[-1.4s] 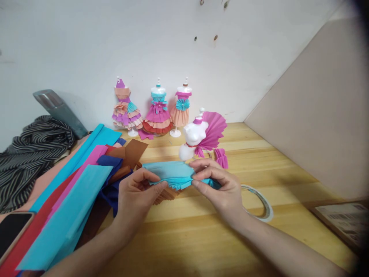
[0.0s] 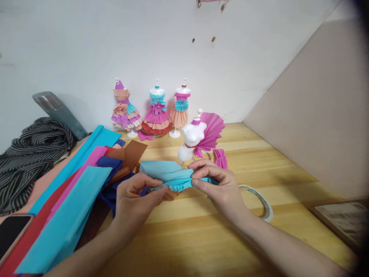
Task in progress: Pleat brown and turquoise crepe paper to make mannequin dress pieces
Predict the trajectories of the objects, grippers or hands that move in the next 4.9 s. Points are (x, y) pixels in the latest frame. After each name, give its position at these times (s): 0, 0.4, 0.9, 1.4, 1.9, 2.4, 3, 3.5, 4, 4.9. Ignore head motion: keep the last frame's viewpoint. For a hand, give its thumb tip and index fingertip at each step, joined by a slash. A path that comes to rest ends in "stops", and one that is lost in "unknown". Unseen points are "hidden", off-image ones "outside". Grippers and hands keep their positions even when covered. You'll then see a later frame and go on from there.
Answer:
left hand: (166, 186)/(162, 189) (165, 183)/(160, 185) (161, 180)/(160, 178) (165, 184)/(161, 184) (164, 184)/(161, 182) (162, 183)/(162, 182) (156, 171)/(156, 158) (157, 172)/(148, 146) (177, 199)/(171, 177) (174, 200)/(170, 181)
right hand: (192, 179)/(194, 182) (192, 178)/(189, 176) (194, 178)/(187, 177) (195, 179)/(193, 184) (195, 179)/(194, 185) (194, 179)/(191, 183) (190, 181)/(182, 180) (194, 176)/(187, 174) (194, 177)/(184, 176) (194, 180)/(184, 178)

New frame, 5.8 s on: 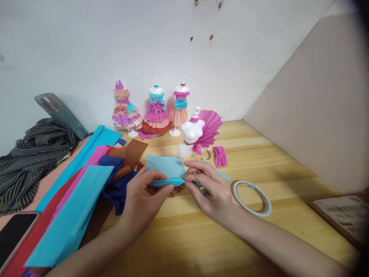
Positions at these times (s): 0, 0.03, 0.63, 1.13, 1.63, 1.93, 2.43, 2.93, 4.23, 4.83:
turquoise pleated crepe paper: (173, 172) (173, 171) (183, 168) (184, 177) (176, 177) (184, 184) (187, 185) (186, 184) (174, 213) (175, 216)
left hand: (171, 184)/(166, 180) (171, 184)/(165, 177) (157, 180)/(159, 190) (172, 166)/(169, 165) (157, 154)/(153, 142) (200, 235)/(196, 169) (189, 187)/(185, 182) (187, 186)/(177, 187) (171, 228)/(169, 221) (172, 229)/(171, 228)
right hand: (189, 181)/(183, 182) (190, 180)/(184, 182) (201, 186)/(197, 185) (198, 188)/(202, 189) (189, 181)/(191, 179) (196, 184)/(195, 188) (198, 185)/(193, 190) (196, 185)/(188, 186) (179, 224)/(177, 224) (183, 227)/(185, 230)

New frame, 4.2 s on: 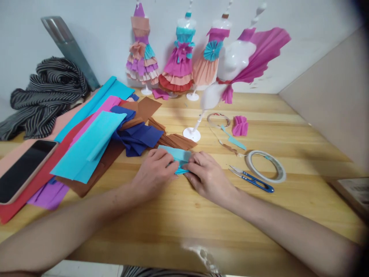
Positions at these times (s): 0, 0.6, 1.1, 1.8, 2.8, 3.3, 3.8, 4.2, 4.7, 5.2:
turquoise pleated crepe paper: (182, 162) (182, 164) (184, 166) (181, 170) (184, 169) (183, 168) (184, 169) stops
left hand: (177, 173)/(175, 167) (177, 175)/(176, 174) (182, 191)/(177, 182) (173, 177)/(167, 181) (173, 174)/(171, 179) (170, 172)/(170, 181) (172, 174)/(171, 181) (171, 173)/(169, 179) (179, 175)/(172, 180) (175, 173)/(169, 178)
right hand: (185, 170)/(183, 172) (189, 173)/(190, 177) (190, 176)/(187, 178) (189, 176)/(190, 181) (193, 177)/(190, 179) (191, 175)/(184, 175) (189, 174)/(189, 178) (191, 177)/(191, 180) (191, 175)/(191, 177) (191, 176)/(188, 172)

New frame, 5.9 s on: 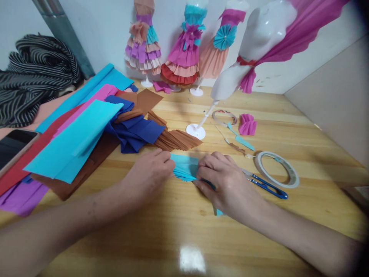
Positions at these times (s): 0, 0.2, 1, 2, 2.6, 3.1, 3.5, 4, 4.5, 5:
left hand: (169, 171)/(167, 177) (168, 170)/(165, 173) (168, 151)/(165, 148) (162, 151)/(165, 156) (192, 182)/(180, 172) (192, 174)/(183, 174) (191, 173)/(184, 174) (190, 174)/(183, 175) (181, 172)/(170, 171) (179, 167)/(173, 169)
right hand: (196, 176)/(199, 183) (196, 175)/(198, 183) (196, 175)/(199, 183) (198, 174)/(201, 181) (198, 175)/(200, 180) (198, 177)/(193, 172) (194, 178)/(192, 176) (197, 177)/(195, 180) (197, 175)/(194, 174) (198, 174)/(192, 170)

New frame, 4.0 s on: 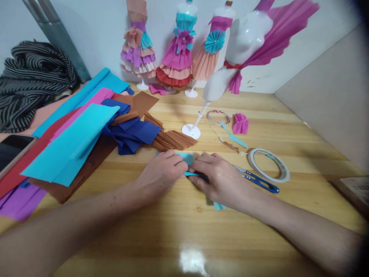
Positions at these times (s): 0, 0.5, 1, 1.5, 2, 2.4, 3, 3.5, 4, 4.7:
left hand: (186, 173)/(180, 174) (178, 172)/(167, 171) (175, 167)/(170, 169) (191, 178)/(181, 172) (185, 170)/(175, 174) (175, 170)/(167, 170) (177, 172)/(171, 171) (173, 167)/(168, 170) (172, 168)/(168, 174) (173, 165)/(169, 169)
right hand: (193, 176)/(192, 178) (193, 173)/(190, 173) (194, 173)/(188, 169) (192, 173)/(191, 174) (188, 174)/(185, 173) (191, 171)/(187, 173) (192, 174)/(190, 176) (191, 173)/(189, 169) (192, 172)/(190, 175) (192, 173)/(187, 169)

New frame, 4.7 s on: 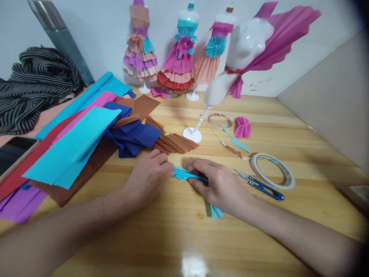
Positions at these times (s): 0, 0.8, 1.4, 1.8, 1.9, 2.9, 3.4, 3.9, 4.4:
turquoise pleated crepe paper: (188, 175) (191, 175) (209, 148) (214, 115) (216, 111) (206, 106) (203, 123) (203, 116) (241, 95)
left hand: (173, 169)/(170, 173) (172, 167)/(169, 171) (208, 162)/(197, 152) (226, 99)/(206, 114) (228, 96)/(210, 108) (208, 89)/(192, 99) (221, 87)/(208, 102) unknown
right hand: (193, 177)/(187, 174) (195, 176)/(191, 176) (205, 148)/(213, 152) (212, 104)/(212, 119) (217, 96)/(213, 116) (212, 104)/(201, 127) (217, 110)/(208, 85) (217, 116)/(200, 102) (262, 92)/(230, 114)

